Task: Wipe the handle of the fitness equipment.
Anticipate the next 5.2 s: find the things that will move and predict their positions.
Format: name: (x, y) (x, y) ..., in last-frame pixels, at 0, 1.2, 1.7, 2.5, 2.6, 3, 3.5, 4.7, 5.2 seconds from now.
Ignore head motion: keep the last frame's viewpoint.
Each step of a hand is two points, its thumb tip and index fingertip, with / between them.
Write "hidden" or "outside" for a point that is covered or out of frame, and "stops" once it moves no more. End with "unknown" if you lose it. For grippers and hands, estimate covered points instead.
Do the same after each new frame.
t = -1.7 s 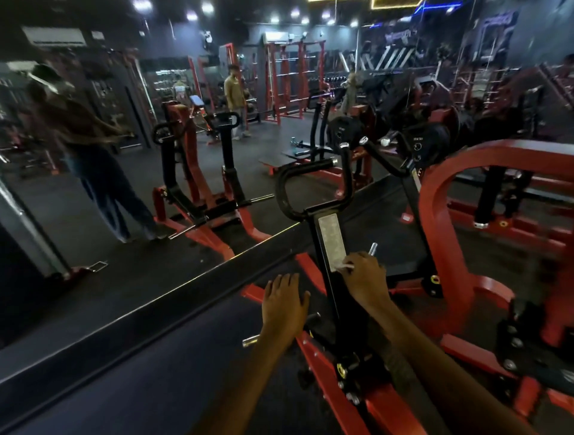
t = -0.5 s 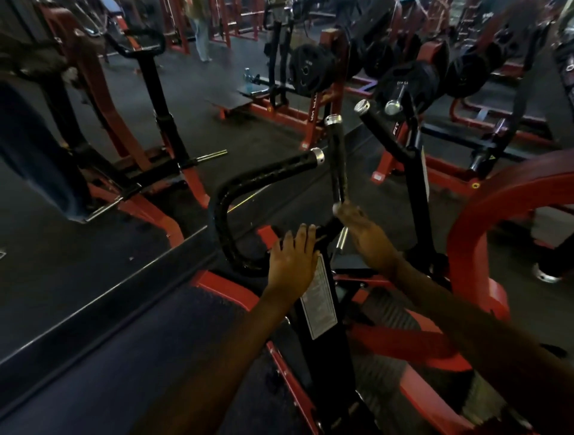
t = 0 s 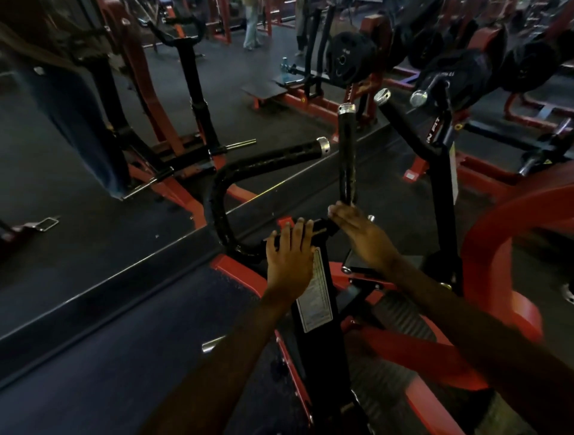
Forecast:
small white wipe: (331, 211) (353, 224) (346, 217) (334, 207) (333, 209) (333, 209) (335, 164) (337, 157) (337, 123)
right hand: (345, 228)/(331, 212) (358, 218)/(352, 213) (358, 186)/(352, 185) (369, 212)/(337, 204) (370, 201)/(340, 198) (361, 199)/(337, 196) (362, 160)/(338, 161) (363, 152)/(341, 156) (363, 133)/(336, 122)

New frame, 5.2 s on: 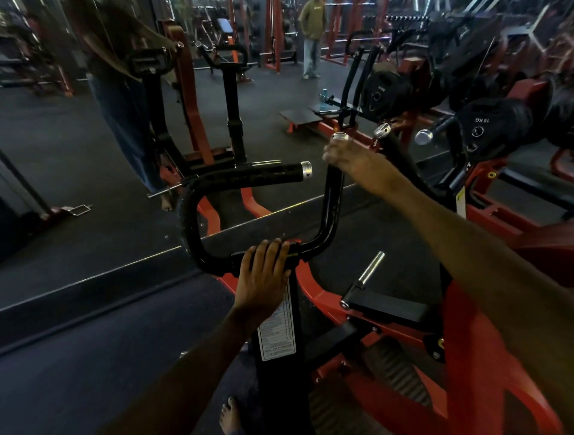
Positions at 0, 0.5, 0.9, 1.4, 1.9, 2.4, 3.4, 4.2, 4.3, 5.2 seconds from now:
small white wipe: (328, 150) (339, 144) (353, 161) (326, 173) (322, 195) (359, 215) hidden hidden (321, 189) (319, 280)
right hand: (354, 163)/(327, 149) (352, 167)/(346, 147) (355, 154)/(348, 151) (344, 179)/(330, 173) (349, 202)/(339, 195) (356, 213)/(356, 215) (329, 189)/(326, 184) (325, 220)/(319, 224) (330, 204)/(324, 204) (321, 281)/(314, 275)

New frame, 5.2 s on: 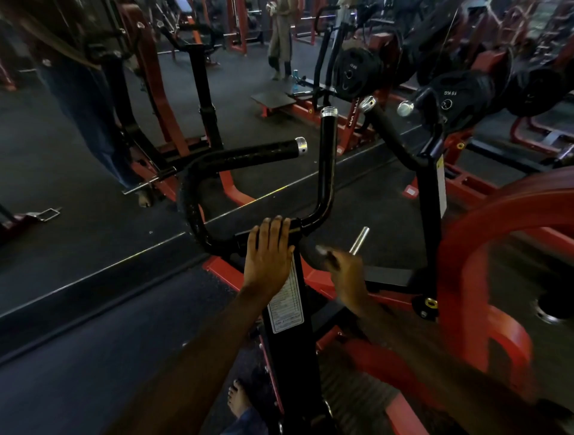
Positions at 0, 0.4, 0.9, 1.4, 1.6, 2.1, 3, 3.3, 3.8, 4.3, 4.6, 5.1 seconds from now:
small white wipe: (322, 250) (316, 235) (340, 163) (340, 182) (341, 112) (321, 140) (349, 176) (345, 177) (339, 177) (323, 184) (317, 199) (306, 229)
right hand: (324, 251)/(317, 246) (318, 232)/(318, 227) (339, 173)/(336, 165) (337, 166)/(334, 164) (339, 130)/(334, 125) (340, 149)/(322, 137) (348, 173)/(344, 169) (335, 142)/(329, 141) (340, 196)/(327, 180) (329, 204)/(321, 191) (311, 218)/(305, 214) (314, 254)/(307, 236)

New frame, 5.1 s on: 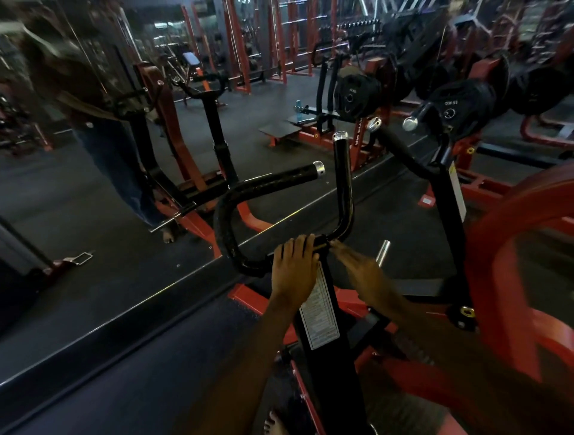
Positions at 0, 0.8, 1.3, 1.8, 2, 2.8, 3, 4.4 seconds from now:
small white wipe: (333, 243) (341, 254) (357, 228) (283, 171) (318, 160) (312, 164) (256, 173) hidden
left hand: (314, 257)/(307, 242) (315, 260)/(307, 240) (306, 261)/(302, 246) (292, 267)/(282, 244) (292, 268)/(283, 245) (293, 269)/(284, 245) (292, 266)/(284, 243) (291, 273)/(284, 250)
right hand: (343, 266)/(334, 251) (338, 260)/(332, 252) (353, 224)/(348, 222) (299, 194)/(279, 175) (330, 178)/(320, 161) (324, 187)/(315, 164) (269, 191)/(254, 169) (308, 167)/(311, 172)

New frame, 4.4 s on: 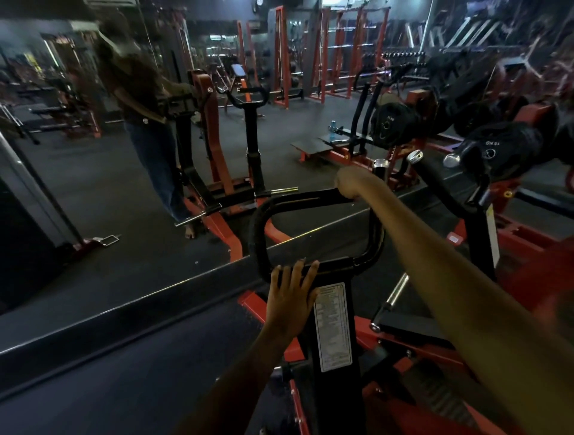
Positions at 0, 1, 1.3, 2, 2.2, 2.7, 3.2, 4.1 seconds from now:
small white wipe: hidden hidden hidden (200, 355) (158, 380) (154, 311) (196, 236) (272, 220)
left hand: (315, 287)/(310, 263) (315, 280)/(311, 256) (316, 275)/(309, 252) (142, 385)/(139, 356) (95, 412)/(93, 386) (113, 316)/(113, 303) (166, 235)/(171, 227) (262, 206)/(277, 209)
right hand: (346, 186)/(347, 191) (358, 269)/(352, 254) (358, 268)/(352, 250) (201, 364)/(200, 352) (160, 389)/(160, 374) (155, 310)/(157, 307) (196, 241)/(195, 236) (267, 222)/(274, 223)

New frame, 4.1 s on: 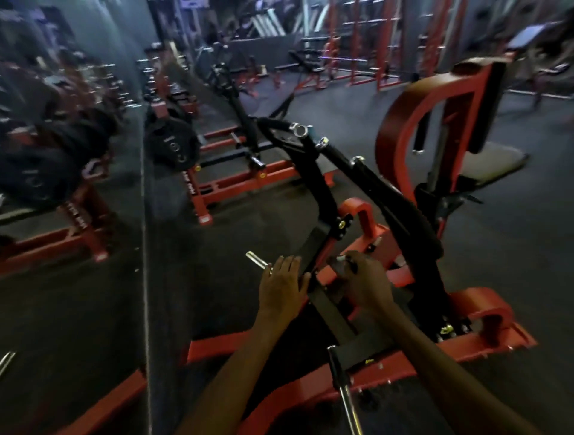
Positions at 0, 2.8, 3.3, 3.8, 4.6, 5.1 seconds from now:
small white wipe: (342, 259) (423, 206) (414, 205) (423, 207) hidden hidden
left hand: (308, 273)/(299, 264) (379, 175)/(399, 167) (374, 171)/(388, 166) (362, 160)/(364, 178) (375, 175)/(389, 170) (393, 186)/(406, 181)
right hand: (347, 263)/(345, 259) (426, 212)/(425, 202) (408, 213)/(421, 199) (413, 204)/(417, 200) (417, 237)/(438, 225) (427, 237)/(446, 226)

